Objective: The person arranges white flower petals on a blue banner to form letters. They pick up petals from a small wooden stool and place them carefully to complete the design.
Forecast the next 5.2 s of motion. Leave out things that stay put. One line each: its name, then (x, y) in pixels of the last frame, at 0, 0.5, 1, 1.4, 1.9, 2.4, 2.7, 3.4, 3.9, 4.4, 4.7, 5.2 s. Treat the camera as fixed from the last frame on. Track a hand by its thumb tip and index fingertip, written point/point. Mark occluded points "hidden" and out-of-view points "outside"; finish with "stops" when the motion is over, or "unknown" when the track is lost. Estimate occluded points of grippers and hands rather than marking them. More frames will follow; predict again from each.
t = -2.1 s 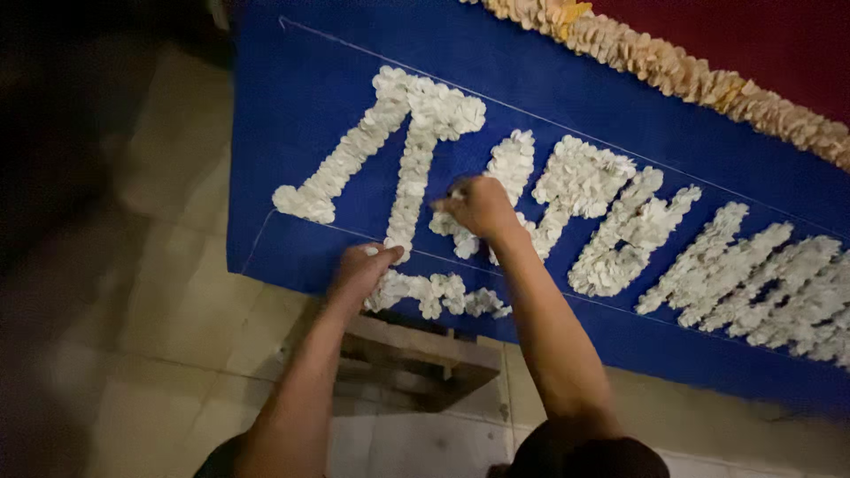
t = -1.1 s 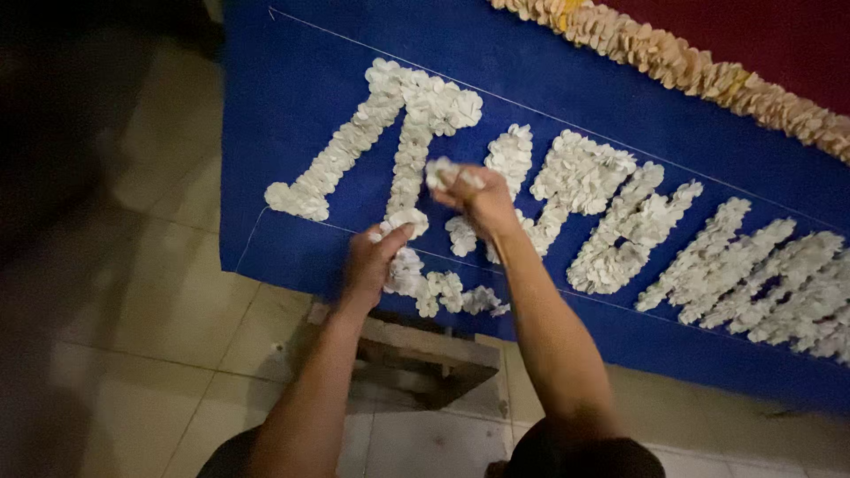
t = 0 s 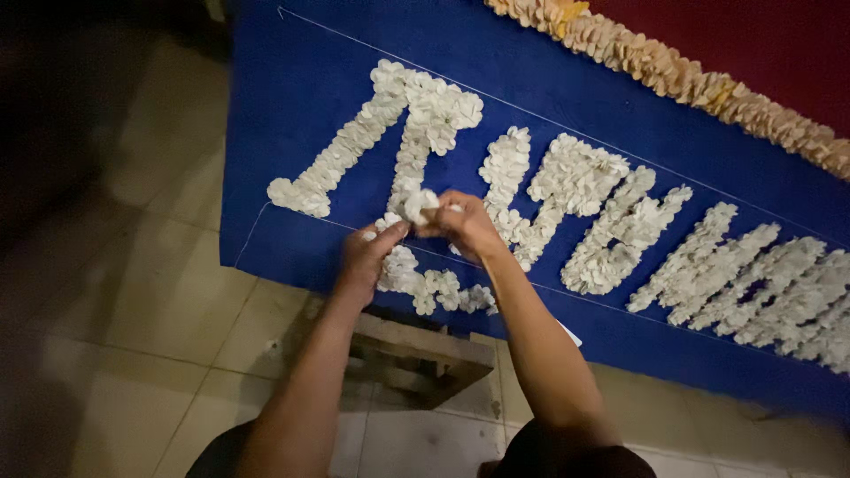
white fabric flower: (421, 206) (440, 155) hidden hidden hidden hidden hidden hidden hidden hidden hidden hidden
white fabric flower: hidden hidden (407, 240) (434, 185) (435, 169) hidden hidden hidden hidden hidden hidden hidden
white fabric flower: hidden hidden hidden hidden hidden (429, 238) (426, 231) (442, 184) (433, 176) hidden hidden hidden
bunch of white fabric flowers: hidden hidden hidden hidden hidden hidden hidden (398, 230) (406, 234) (414, 251) (417, 268) (407, 249)
white fabric flower: hidden hidden hidden hidden hidden hidden hidden hidden hidden (415, 237) (448, 217) (427, 188)
left hand: (401, 228)/(406, 228) (409, 238)/(408, 244) (418, 253)/(419, 252) (415, 251)/(416, 249) (398, 225)/(395, 240) (404, 223)/(401, 242) (429, 239)/(422, 251) (396, 227)/(398, 237) (404, 231)/(401, 249) (417, 246)/(407, 248) (424, 263)/(419, 261) (410, 242)/(406, 246)
right hand: (432, 212)/(433, 205) (443, 156)/(440, 156) (408, 246)/(404, 245) (436, 179)/(432, 181) (435, 182)/(434, 203) (441, 237)/(444, 243) (439, 237)/(442, 247) (442, 185)/(444, 195) (436, 170)/(435, 171) (422, 240)/(427, 253) (457, 210)/(445, 220) (430, 184)/(425, 188)

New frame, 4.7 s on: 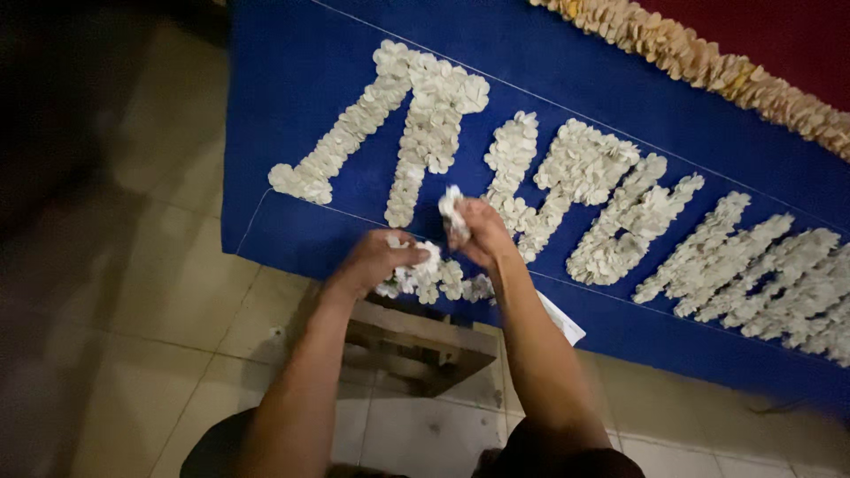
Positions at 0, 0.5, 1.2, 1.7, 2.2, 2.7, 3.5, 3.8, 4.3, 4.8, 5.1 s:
bunch of white fabric flowers: (420, 262) (409, 241) (391, 227) (403, 225) (406, 246) (405, 244) hidden hidden hidden hidden hidden
white fabric flower: (452, 208) (430, 179) hidden hidden hidden hidden hidden hidden hidden hidden hidden
white fabric flower: hidden hidden (437, 195) (425, 173) hidden hidden hidden hidden hidden hidden hidden
white fabric flower: hidden hidden hidden hidden (434, 201) (433, 184) hidden hidden hidden hidden hidden
left hand: (427, 257)/(422, 254) (413, 234)/(409, 238) (391, 217)/(388, 221) (404, 225)/(403, 229) (411, 235)/(412, 233) (409, 232)/(408, 222) (402, 227)/(402, 228) (402, 227)/(402, 231) (431, 263)/(418, 267) (409, 254)/(406, 256) (382, 233)/(379, 237)
right hand: (462, 202)/(448, 212) (434, 175)/(428, 178) (440, 188)/(435, 190) (437, 174)/(450, 184) (438, 199)/(436, 200) (435, 193)/(440, 215) (431, 202)/(429, 202) (432, 191)/(450, 201) (423, 229)/(402, 236) (431, 248)/(429, 253) (437, 246)/(436, 248)

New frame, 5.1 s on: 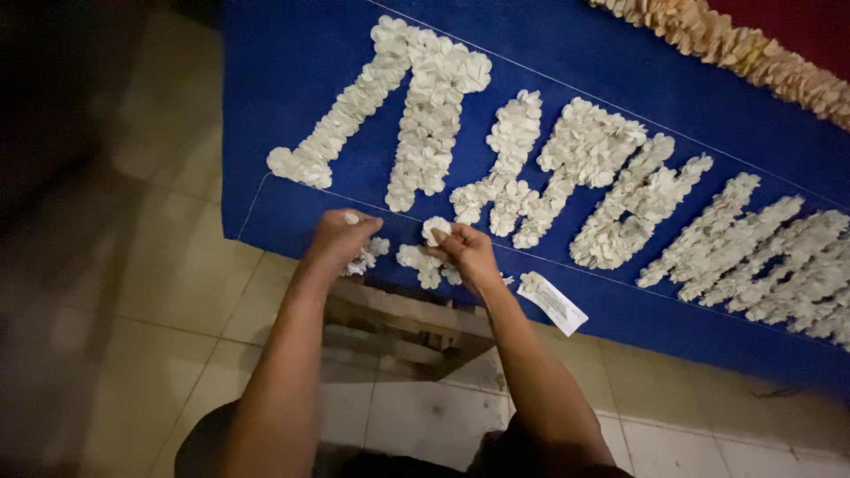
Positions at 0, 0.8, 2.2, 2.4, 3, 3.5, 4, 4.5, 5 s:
white fabric flower: (436, 231) (421, 190) hidden hidden hidden hidden hidden hidden hidden
white fabric flower: hidden hidden (460, 121) (453, 106) (463, 96) hidden hidden hidden hidden
white fabric flower: hidden hidden hidden hidden hidden (422, 221) (440, 208) (456, 118) (446, 115)
left hand: (381, 220)/(378, 224) (391, 223)/(384, 231) (403, 220)/(402, 227) (404, 219)/(404, 226) (418, 221)/(396, 210) (432, 240)/(423, 224) (422, 211)/(409, 200) (420, 210)/(406, 197) (407, 192)/(401, 191)
right hand: (438, 233)/(437, 235) (416, 192)/(429, 207) (468, 122)/(463, 118) (457, 104)/(454, 104) (462, 103)/(468, 125) (440, 221)/(443, 226) (448, 205)/(441, 194) (460, 112)/(456, 112) (440, 123)/(458, 133)

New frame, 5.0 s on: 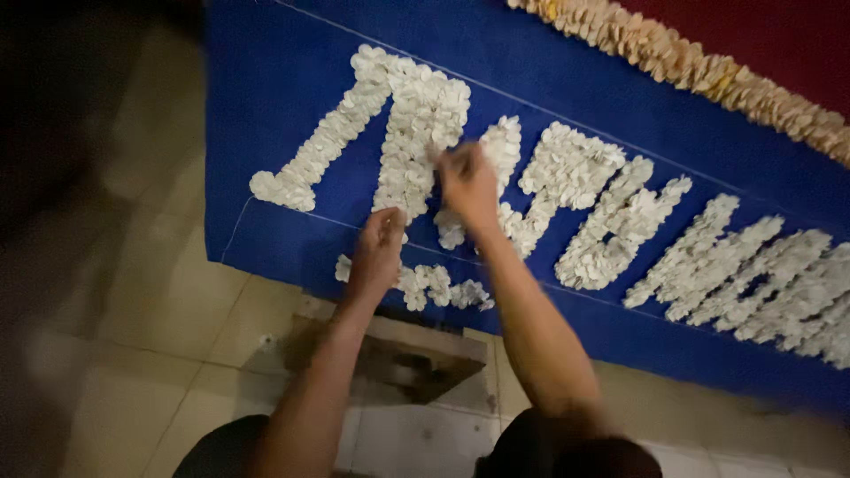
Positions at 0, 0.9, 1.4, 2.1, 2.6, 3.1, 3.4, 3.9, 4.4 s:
white fabric flower: hidden (448, 171) (452, 143) hidden hidden hidden hidden hidden hidden
white fabric flower: hidden hidden hidden (440, 195) (443, 163) hidden hidden hidden hidden
white fabric flower: hidden hidden hidden hidden hidden (411, 255) (432, 228) (445, 203) (443, 170)
left hand: (402, 216)/(397, 215) (413, 218)/(416, 229) (411, 213)/(413, 223) (401, 208)/(401, 212) (403, 209)/(410, 220) (380, 203)/(402, 214) (445, 226)/(434, 232) (436, 247)/(428, 254) (432, 246)/(430, 252)
right hand: (434, 151)/(451, 161) (451, 174)/(446, 168) (447, 138)/(456, 155) (445, 194)/(443, 197) (442, 157)/(448, 165) (413, 261)/(415, 265) (435, 230)/(436, 227) (449, 203)/(446, 205) (440, 165)/(442, 173)

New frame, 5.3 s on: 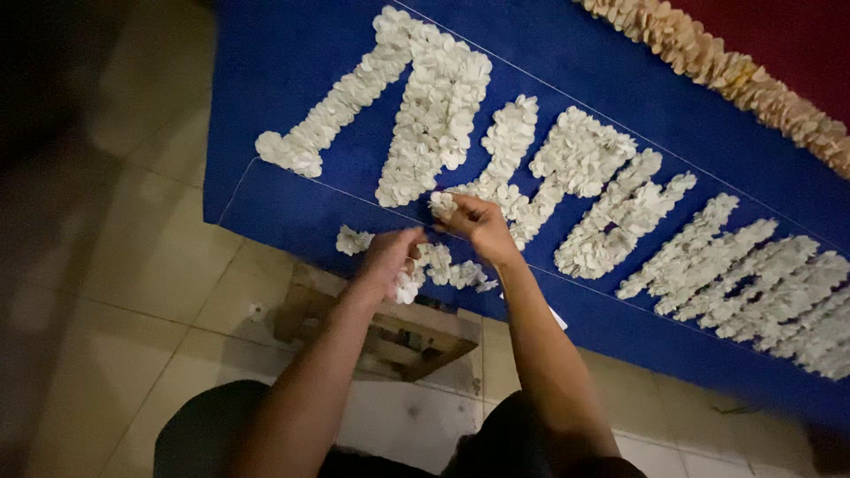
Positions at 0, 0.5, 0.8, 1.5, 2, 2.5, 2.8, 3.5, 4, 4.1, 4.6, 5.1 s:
white fabric flower: (442, 204) (446, 194) (450, 170) hidden hidden hidden hidden hidden hidden hidden hidden hidden
white fabric flower: hidden hidden hidden hidden (439, 196) (429, 193) (424, 183) (421, 182) hidden hidden hidden hidden
white fabric flower: (406, 288) (407, 293) (406, 294) (392, 287) (392, 288) (394, 288) (395, 287) (398, 284) (391, 254) (391, 252) (432, 195) (434, 190)
left hand: (419, 231)/(425, 243) (424, 238)/(426, 248) (426, 240)/(426, 251) (405, 230)/(408, 236) (407, 234)/(408, 241) (408, 233)/(409, 247) (409, 234)/(408, 249) (409, 230)/(410, 245) (351, 205)/(379, 210) (346, 208)/(376, 214) (350, 202)/(372, 210) (360, 207)/(378, 213)
right hand: (447, 213)/(441, 209) (449, 192)/(446, 192) (447, 170)/(449, 176) (418, 184)/(432, 193) (438, 198)/(436, 193) (426, 193)/(427, 193) (422, 181)/(428, 190) (420, 178)/(427, 192) (397, 253)/(392, 238) (385, 263)/(381, 242) (440, 200)/(437, 186) (436, 191)/(433, 187)

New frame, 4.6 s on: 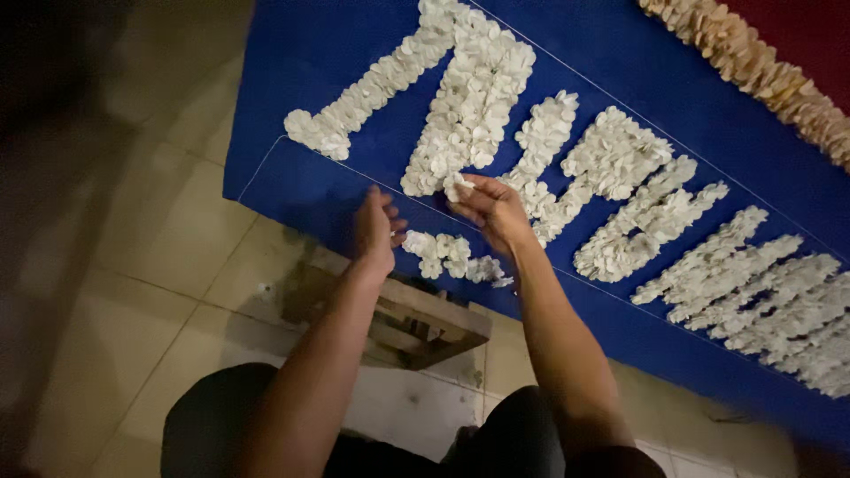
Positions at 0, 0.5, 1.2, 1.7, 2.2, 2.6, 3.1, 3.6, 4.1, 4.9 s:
white fabric flower: (457, 187) (459, 183) (453, 170) hidden hidden hidden hidden hidden hidden hidden
white fabric flower: hidden hidden hidden (382, 229) (461, 192) (458, 172) hidden hidden hidden hidden
white fabric flower: hidden hidden hidden (369, 221) (370, 225) (385, 226) (422, 231) (473, 184) (480, 161) (511, 187)
left hand: (373, 189)/(393, 198) (382, 195)/(398, 202) (360, 184)/(371, 190) (368, 226)/(344, 202) (370, 230)/(368, 223) (385, 227)/(384, 229) (428, 235)/(416, 241) (423, 252)/(426, 230) (421, 250)/(424, 227) (403, 244)/(402, 221)
right hand: (465, 194)/(462, 179) (462, 184)/(458, 180) (449, 174)/(460, 204) (396, 224)/(398, 225) (461, 191)/(458, 188) (457, 164)/(462, 174) (425, 232)/(420, 229) (478, 184)/(476, 179) (471, 157)/(473, 159) (506, 188)/(508, 194)

